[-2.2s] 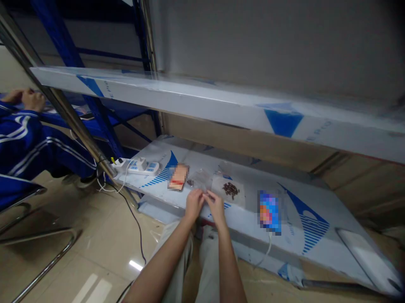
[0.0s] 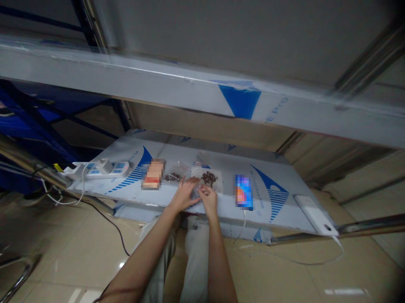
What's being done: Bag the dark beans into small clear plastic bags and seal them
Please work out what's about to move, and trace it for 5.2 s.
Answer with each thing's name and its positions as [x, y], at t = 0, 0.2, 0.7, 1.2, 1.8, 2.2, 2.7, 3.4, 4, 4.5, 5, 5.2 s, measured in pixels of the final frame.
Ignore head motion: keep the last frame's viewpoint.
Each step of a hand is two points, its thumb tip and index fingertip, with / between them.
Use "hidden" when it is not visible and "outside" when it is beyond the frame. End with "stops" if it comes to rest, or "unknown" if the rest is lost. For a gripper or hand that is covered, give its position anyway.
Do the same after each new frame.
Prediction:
small clear plastic zip bag: [196, 192] [197, 192] [195, 182] [196, 182] [197, 182] [197, 182] [197, 181] [197, 182] [197, 183] [197, 182] [193, 191] [190, 198]
left hand: [200, 198]/[202, 181] [200, 197]/[202, 182] [197, 188]/[195, 174] [200, 187]/[197, 174] [200, 187]/[197, 174] [201, 187]/[198, 173] [200, 187]/[197, 173] [200, 187]/[198, 174] [200, 188]/[198, 175] [200, 188]/[197, 175] [195, 190]/[192, 179] [183, 188]/[184, 188]
right hand: [199, 189]/[199, 187] [199, 188]/[200, 186] [213, 186]/[214, 186] [202, 174]/[202, 176] [212, 183]/[213, 183] [206, 178]/[206, 178] [209, 183]/[209, 182] [206, 183]/[208, 183] [209, 177]/[208, 177] [202, 177]/[202, 177] [199, 186]/[197, 186] [195, 189]/[195, 187]

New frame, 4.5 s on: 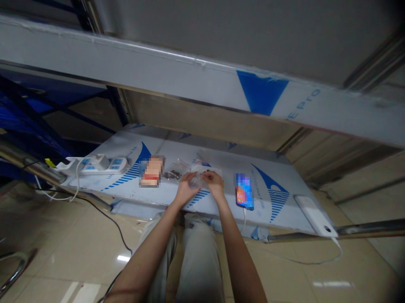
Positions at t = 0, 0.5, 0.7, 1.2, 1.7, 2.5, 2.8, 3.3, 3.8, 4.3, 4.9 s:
small clear plastic zip bag: [197, 181] [194, 190] [190, 197] [188, 199] [187, 202] [179, 172] [183, 169] [178, 168] stops
small clear plastic zip bag: hidden hidden hidden hidden hidden hidden hidden [201, 158] [189, 175] [187, 199] [190, 202]
left hand: [200, 187]/[198, 173] [195, 190]/[192, 178] [183, 187]/[184, 187] [182, 191]/[183, 191] [185, 195]/[185, 195] [176, 167]/[176, 159] [179, 174]/[181, 163] [179, 174]/[181, 169] [188, 180]/[189, 175] [187, 194]/[188, 194] [190, 198]/[191, 200]
right hand: [203, 175]/[202, 176] [199, 186]/[198, 185] [196, 189]/[195, 187] [194, 193]/[200, 187] [190, 196]/[189, 196] [182, 169]/[181, 170] [185, 160]/[183, 161] [205, 162]/[203, 160] [191, 172]/[188, 170] [190, 192]/[186, 187] [192, 195]/[189, 193]

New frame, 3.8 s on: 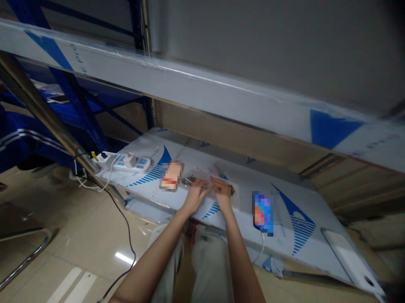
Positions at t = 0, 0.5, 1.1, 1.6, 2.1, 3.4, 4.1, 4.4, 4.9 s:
small clear plastic zip bag: [209, 185] [206, 210] [208, 213] [208, 210] [215, 205] [218, 195] stops
left hand: [208, 190]/[209, 185] [207, 204]/[207, 204] [209, 209]/[210, 211] [207, 211]/[209, 198] [221, 214]/[221, 197] [223, 201]/[219, 188] stops
right hand: [212, 182]/[209, 180] [210, 202]/[205, 196] [212, 206]/[208, 203] [215, 206]/[211, 205] [225, 204]/[219, 203] [233, 195]/[231, 195] [233, 190]/[231, 189] [232, 193]/[231, 193] [238, 193]/[238, 192]

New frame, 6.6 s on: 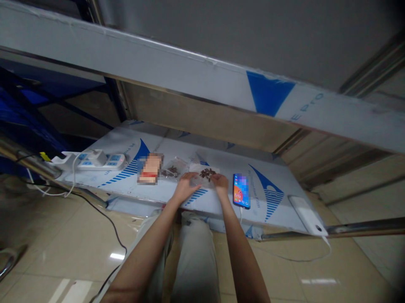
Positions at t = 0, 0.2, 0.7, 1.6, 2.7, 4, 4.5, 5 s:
small clear plastic zip bag: [196, 181] [196, 181] [196, 182] [184, 196] [185, 201] [184, 204] [186, 200] [180, 177]
left hand: [201, 186]/[198, 175] [201, 187]/[199, 176] [201, 187]/[197, 177] [178, 188]/[179, 188] [183, 196]/[181, 195] [184, 200]/[183, 200] [186, 202]/[188, 201] [175, 177]/[177, 175]
right hand: [212, 177]/[211, 177] [211, 178]/[212, 179] [210, 180]/[209, 180] [190, 192]/[191, 185] [191, 195]/[189, 196] [186, 200]/[185, 199] [187, 192]/[186, 191] [183, 166]/[182, 168]

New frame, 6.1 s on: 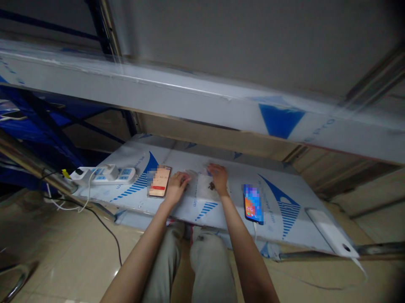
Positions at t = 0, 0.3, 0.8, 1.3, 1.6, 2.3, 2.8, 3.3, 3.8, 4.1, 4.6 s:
small clear plastic zip bag: [209, 170] [198, 195] [195, 230] [195, 229] [196, 228] [195, 228] [206, 219] [213, 204] [202, 190] [203, 192] [206, 193]
left hand: [189, 180]/[189, 178] [192, 199]/[193, 201] [196, 222]/[194, 223] [198, 224]/[197, 224] [198, 224]/[198, 225] [194, 225]/[193, 227] [211, 225]/[213, 206] [218, 214]/[219, 195] [206, 192]/[203, 182] [209, 196]/[205, 185] [212, 200]/[208, 187]
right hand: [210, 169]/[207, 169] [204, 199]/[201, 198] [197, 222]/[193, 218] [198, 222]/[196, 216] [200, 221]/[196, 217] [199, 221]/[199, 218] [211, 214]/[211, 212] [217, 201]/[216, 201] [225, 188]/[224, 187] [223, 185]/[222, 184] [227, 188]/[225, 187]

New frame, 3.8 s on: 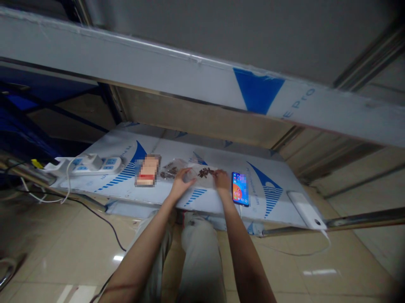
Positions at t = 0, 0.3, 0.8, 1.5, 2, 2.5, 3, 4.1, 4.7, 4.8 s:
small clear plastic zip bag: [190, 177] [192, 179] [194, 180] [197, 182] [194, 180] [193, 179] [192, 180] [189, 183] [179, 202] [180, 203]
left hand: [195, 179]/[192, 170] [197, 183]/[194, 172] [200, 186]/[197, 174] [202, 187]/[199, 175] [200, 186]/[196, 174] [199, 185]/[196, 174] [198, 184]/[194, 173] [196, 188]/[193, 175] [174, 193]/[174, 193] [173, 193]/[173, 194]
right hand: [214, 175]/[214, 174] [212, 172]/[211, 172] [216, 175]/[214, 174] [203, 177]/[201, 177] [215, 174]/[216, 176] [212, 170]/[211, 171] [206, 174]/[207, 175] [192, 181]/[192, 183] [186, 197]/[186, 195] [187, 198]/[187, 192]

